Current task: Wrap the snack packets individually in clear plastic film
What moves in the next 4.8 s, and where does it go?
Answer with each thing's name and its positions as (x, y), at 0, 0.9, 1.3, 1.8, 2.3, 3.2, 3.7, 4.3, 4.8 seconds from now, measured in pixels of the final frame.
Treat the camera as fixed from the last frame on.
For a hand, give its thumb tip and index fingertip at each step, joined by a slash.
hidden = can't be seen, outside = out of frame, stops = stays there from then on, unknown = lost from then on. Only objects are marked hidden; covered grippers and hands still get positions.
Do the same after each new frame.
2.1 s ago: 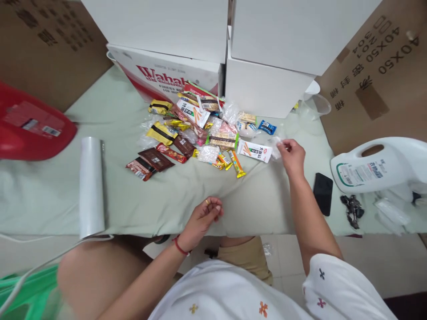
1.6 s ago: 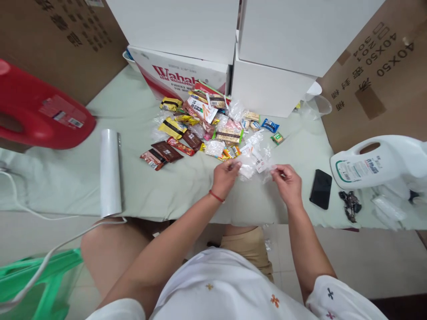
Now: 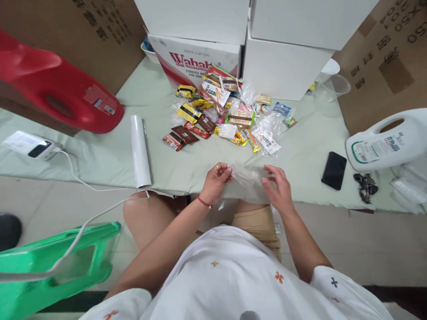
clear plastic film sheet: (246, 180) (259, 177) (245, 176) (238, 176) (225, 177) (228, 175) (242, 177) (240, 180) (241, 177)
left hand: (235, 169)/(229, 171) (257, 175)/(248, 179) (212, 173)/(205, 176) (234, 185)/(228, 186) (242, 184)/(238, 191) (236, 170)/(243, 177) (230, 163)/(234, 164) (230, 169)/(227, 174) (229, 169)/(224, 176)
right hand: (259, 180)/(260, 169) (272, 162)/(272, 165) (284, 164)/(283, 168) (275, 174)/(271, 175) (256, 199)/(251, 196) (253, 202)/(245, 199) (266, 185)/(261, 182) (253, 168)/(255, 171) (258, 171)/(258, 173)

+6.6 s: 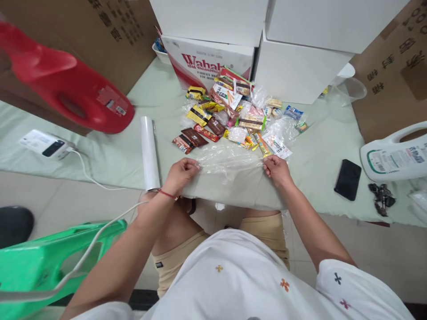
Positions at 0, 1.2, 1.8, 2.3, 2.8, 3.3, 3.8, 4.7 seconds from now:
clear plastic film sheet: (228, 167) (231, 186) (234, 179) (234, 179) (234, 179) (234, 179) (233, 180) (230, 168)
green-edged snack packet: (252, 121) (252, 121) (246, 120) (270, 112) (269, 117) (233, 176) (238, 176) (243, 175)
left hand: (201, 165)/(195, 165) (225, 177)/(230, 171) (222, 180)/(222, 162) (220, 179)/(221, 162) (220, 178)/(222, 161) (218, 178)/(218, 160) (215, 212)/(225, 212) (235, 184)/(243, 177)
right hand: (262, 157)/(265, 161) (258, 173)/(246, 174) (251, 128)/(250, 115) (264, 125)/(273, 119) (262, 127)/(268, 122) (238, 188)/(230, 168) (265, 205)/(259, 201) (240, 148)/(241, 137)

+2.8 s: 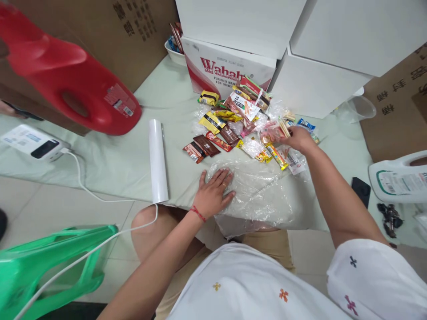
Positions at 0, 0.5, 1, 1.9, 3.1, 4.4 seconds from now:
clear plastic film sheet: (252, 196) (252, 196) (247, 194) (247, 183) (250, 190) (254, 187)
green-edged snack packet: (285, 130) (246, 189) (251, 190) (257, 189) (249, 189) (253, 186)
left hand: (233, 192)/(236, 173) (230, 191)/(232, 171) (226, 228)/(237, 228) (251, 200)/(260, 193) (224, 182)/(217, 182) (255, 193)/(257, 188)
right hand: (278, 140)/(283, 135) (252, 203)/(244, 181) (279, 222)/(272, 218) (257, 162)/(257, 149) (255, 210)/(255, 208) (262, 183)/(258, 186)

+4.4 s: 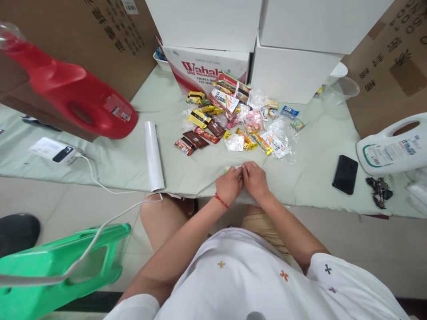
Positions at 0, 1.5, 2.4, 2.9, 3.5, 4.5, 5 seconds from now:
clear plastic film sheet: (239, 171) (321, 137) hidden hidden hidden hidden hidden
green-edged snack packet: (239, 171) (321, 136) (313, 98) (318, 93) stops
clear plastic film sheet: (282, 138) (282, 138) (282, 138) (282, 138) (311, 136) (235, 177) (241, 175)
left hand: (242, 177)/(244, 173) (239, 169)/(239, 164) (240, 171)/(245, 169) (239, 172)/(245, 171) (257, 152)/(259, 145) (219, 174)/(217, 176) (241, 163)/(243, 170)
right hand: (245, 166)/(243, 170) (327, 137)/(323, 141) (312, 93)/(313, 96) (299, 121)/(301, 123) (323, 136)/(321, 138) (250, 169)/(249, 171) (259, 166)/(255, 166)

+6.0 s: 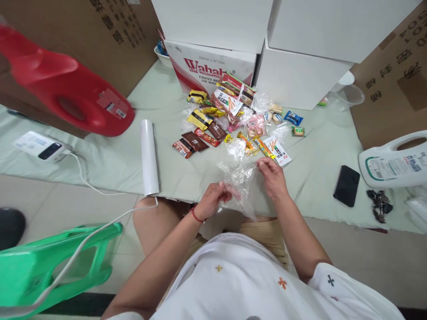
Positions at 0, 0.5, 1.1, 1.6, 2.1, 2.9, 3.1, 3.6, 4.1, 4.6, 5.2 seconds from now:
clear plastic film sheet: (238, 180) (253, 194) (254, 180) (249, 183) (243, 192) (243, 192) (243, 192) (243, 192) (243, 192) (239, 190) (240, 178)
white biscuit-stick packet: (277, 151) (277, 151) (277, 151) (277, 151) (273, 147) (238, 183) stops
white biscuit-stick packet: (228, 101) (228, 101) (228, 101) (228, 101) (228, 101) (228, 101) (228, 101) (254, 115) (236, 186) stops
left hand: (225, 181)/(234, 198) (249, 173)/(251, 175) (212, 197)/(209, 203) (224, 179)/(226, 179) (225, 210)/(230, 176) (221, 200)/(227, 171) (220, 202)/(227, 172) (211, 177)/(217, 163) (183, 191)/(192, 174) (207, 206)/(212, 207) (211, 182)/(218, 176)
right hand: (259, 161)/(258, 163) (260, 167)/(259, 169) (300, 186)/(294, 185) (283, 206)/(276, 207) (273, 156)/(279, 148) (244, 193)/(241, 176) (243, 153)/(244, 154) (259, 117)/(266, 122) (258, 187)/(260, 186) (268, 219)/(262, 219) (260, 164)/(256, 160)

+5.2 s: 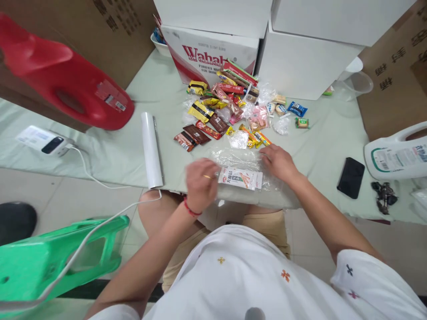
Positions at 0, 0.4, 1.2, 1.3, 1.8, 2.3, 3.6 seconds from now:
clear plastic film sheet: (244, 171) (242, 170) (235, 180) (232, 180) (236, 179) (247, 179) (241, 173)
left hand: (214, 175)/(221, 168) (235, 179)/(242, 173) (208, 192)/(213, 194) (195, 199)/(199, 205) (215, 176)/(217, 176) (239, 182)/(237, 180) (230, 185)/(234, 166)
right hand: (264, 157)/(260, 153) (251, 161)/(249, 162) (250, 194)/(243, 189) (250, 194)/(243, 188) (250, 187)/(245, 181) (268, 175)/(261, 170) (237, 182)/(235, 169)

